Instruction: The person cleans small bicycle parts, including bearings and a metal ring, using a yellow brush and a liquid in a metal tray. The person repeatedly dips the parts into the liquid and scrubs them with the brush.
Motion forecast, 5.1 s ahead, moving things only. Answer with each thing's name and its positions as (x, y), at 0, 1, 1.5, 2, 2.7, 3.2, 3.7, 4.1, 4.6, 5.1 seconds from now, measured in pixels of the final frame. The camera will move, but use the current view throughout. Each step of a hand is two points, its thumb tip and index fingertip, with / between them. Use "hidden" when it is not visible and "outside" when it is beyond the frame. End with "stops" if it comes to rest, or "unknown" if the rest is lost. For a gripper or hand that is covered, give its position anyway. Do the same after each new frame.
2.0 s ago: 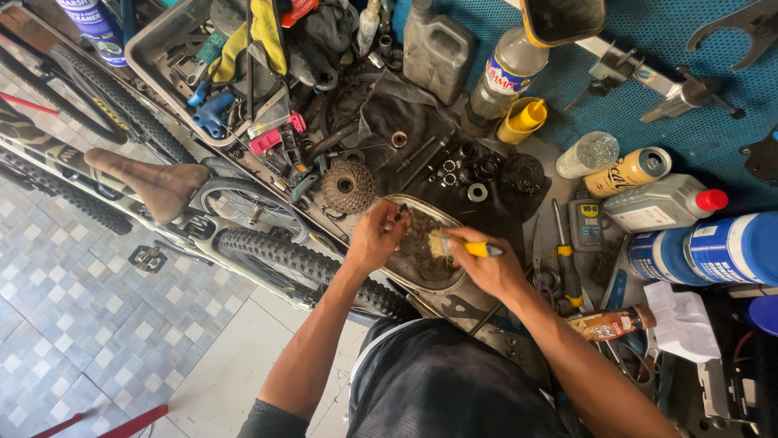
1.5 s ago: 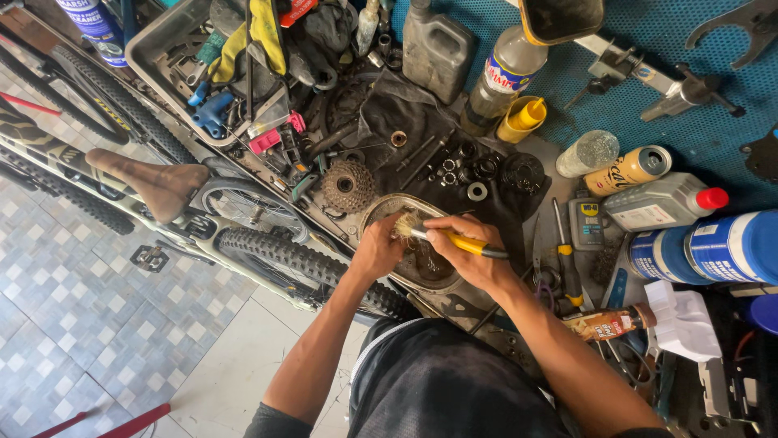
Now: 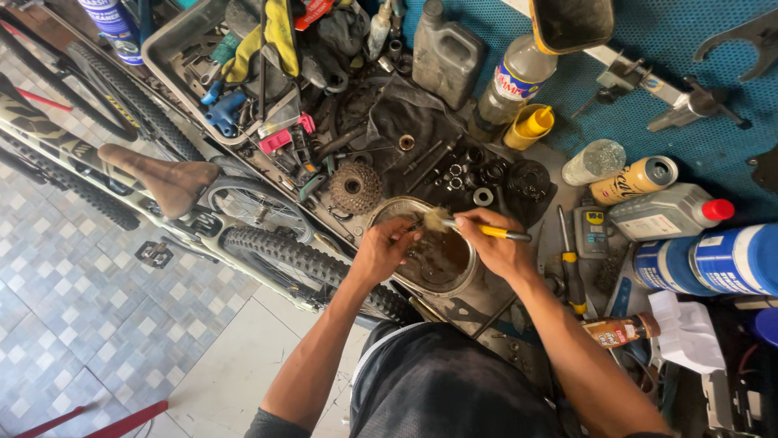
yellow-handled brush: (478, 227) (465, 242) (479, 255) (487, 266) (499, 251) (492, 244) (493, 245) (489, 246) (477, 250) (469, 239)
small dark metal bicycle part: (413, 227) (405, 233) (420, 221) (431, 232) (440, 186) hidden hidden hidden hidden hidden
left hand: (417, 236)/(415, 227) (412, 238)/(412, 231) (422, 232)/(417, 225) (437, 245)/(436, 236) (442, 197)/(443, 182) (409, 262)/(423, 243) (390, 244)/(402, 235) (395, 239)/(415, 225) (409, 231)/(410, 227) (412, 231)/(417, 212)
right hand: (459, 224)/(456, 220) (445, 232)/(441, 229) (461, 249)/(463, 244) (472, 258)/(472, 251) (480, 245)/(480, 237) (473, 237)/(473, 226) (472, 239)/(475, 229) (469, 240)/(472, 231) (461, 251)/(467, 238) (448, 230)/(442, 226)

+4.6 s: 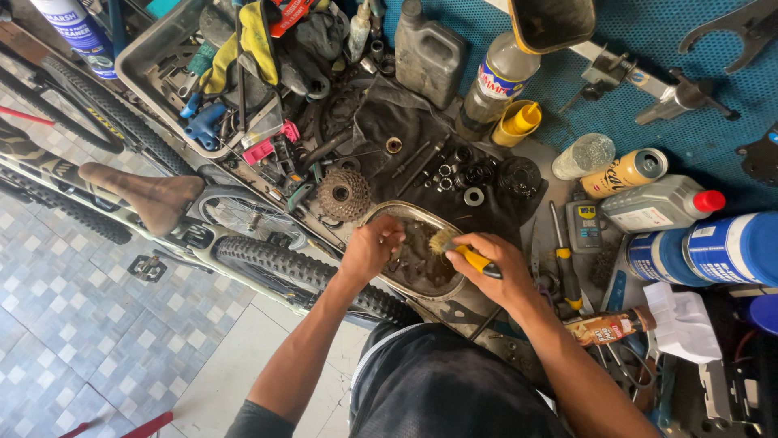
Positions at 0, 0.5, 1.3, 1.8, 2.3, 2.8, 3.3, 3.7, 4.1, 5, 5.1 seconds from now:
small metal ring: (389, 240) (398, 234) (407, 232) (407, 236) (402, 223) (406, 226) (403, 220) (402, 225) (401, 231) stops
left hand: (399, 236)/(400, 232) (401, 237)/(406, 217) (403, 230)/(407, 215) (401, 237)/(409, 224) (400, 231)/(400, 211) (405, 231)/(404, 215) (402, 228)/(404, 210) (399, 230)/(400, 213) (399, 227)/(404, 221) stops
right hand: (450, 256)/(456, 242) (436, 237)/(430, 232) (448, 237)/(446, 230) (446, 268)/(456, 252) (441, 238)/(441, 233) (444, 241)/(443, 231) (446, 235)/(441, 229) (451, 239)/(447, 235) (438, 261)/(437, 242) (448, 250)/(446, 233) (445, 257)/(442, 239)

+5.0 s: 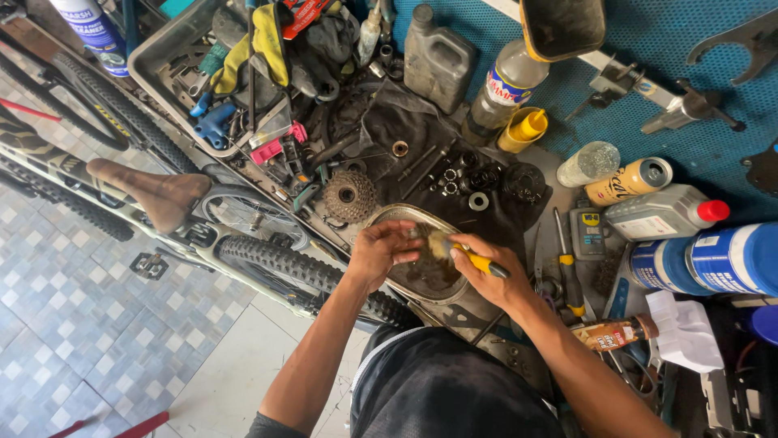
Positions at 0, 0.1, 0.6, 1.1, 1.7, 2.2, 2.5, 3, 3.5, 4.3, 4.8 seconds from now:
right hand: (453, 255)/(451, 238) (449, 261)/(446, 244) (445, 256)/(443, 249) (448, 249)/(445, 246) (454, 250)/(452, 244) (445, 242)/(443, 234) (449, 241)/(447, 236) (446, 270)/(446, 246) (447, 242)/(442, 237) (447, 245)/(447, 235) (457, 248)/(458, 240)

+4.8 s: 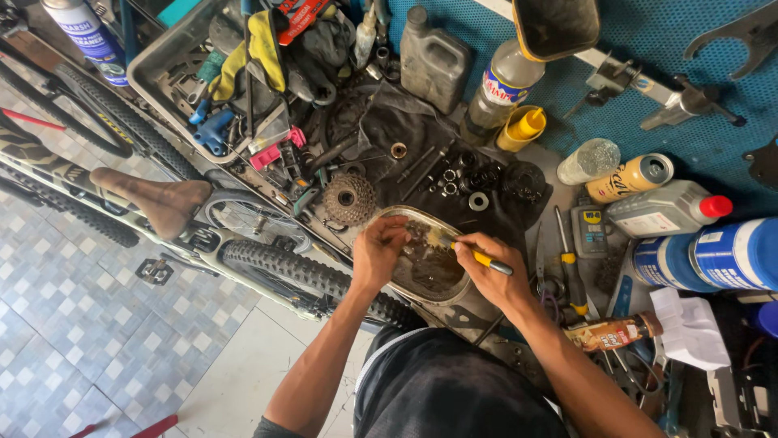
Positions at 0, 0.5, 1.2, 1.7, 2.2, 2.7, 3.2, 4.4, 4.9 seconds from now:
yellow-handled brush: (472, 253) (470, 264) (476, 269) (487, 261) (506, 245) (504, 250) (502, 252) (492, 255) (495, 256)
small metal ring: (405, 231) (422, 213) (445, 188) (450, 194) (456, 199) stops
left hand: (406, 237)/(404, 221) (424, 237)/(423, 228) (441, 195)/(444, 187) (429, 184)/(432, 174) (439, 260)/(412, 216) (452, 281)/(450, 247) (398, 267)/(419, 255) (449, 292)/(463, 252) (414, 254)/(426, 245)
right hand: (457, 248)/(458, 240) (457, 259)/(458, 249) (465, 265)/(465, 256) (474, 257)/(472, 246) (496, 234)/(490, 223) (492, 237)/(487, 228) (489, 241)/(483, 231) (478, 245)/(472, 235) (484, 246)/(477, 236)

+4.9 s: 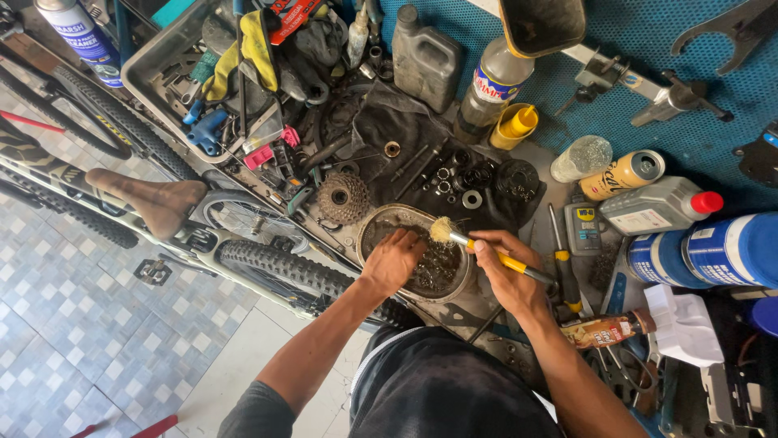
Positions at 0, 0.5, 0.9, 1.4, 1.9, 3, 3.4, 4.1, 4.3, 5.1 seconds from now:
left hand: (411, 253)/(424, 244) (445, 280)/(459, 264) (435, 282)/(443, 267) (466, 303)/(465, 264) (431, 265)/(407, 229) (411, 270)/(404, 244) (408, 280)/(406, 247) (446, 280)/(463, 263) (429, 288)/(438, 282) (426, 271)/(430, 267)

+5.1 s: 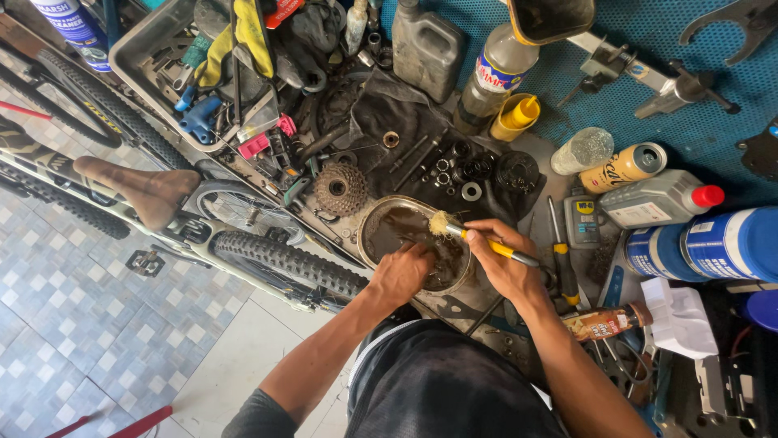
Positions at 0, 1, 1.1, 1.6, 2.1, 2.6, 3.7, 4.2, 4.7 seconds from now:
yellow-handled brush: (485, 243) (462, 259) (461, 256) (462, 257) (467, 244) (443, 250) (464, 242) (449, 260) (443, 248)
small metal bearing: hidden (408, 241) (403, 238) (400, 237) (405, 229) (406, 222) (410, 222) (407, 223) (400, 218)
left hand: (423, 265)/(427, 260) (413, 239)/(414, 230) (408, 236)/(412, 227) (405, 233)/(408, 226) (405, 232)/(405, 217) (409, 228)/(406, 209) (406, 228)/(404, 213) (406, 230)/(414, 213) (402, 229)/(406, 206)
right hand: (469, 234)/(468, 226) (449, 260)/(454, 248) (449, 261)/(454, 247) (449, 259)/(454, 244) (448, 237)/(446, 231) (432, 245)/(433, 233) (449, 232)/(450, 234) (439, 266)/(450, 248) (432, 246)/(428, 224)

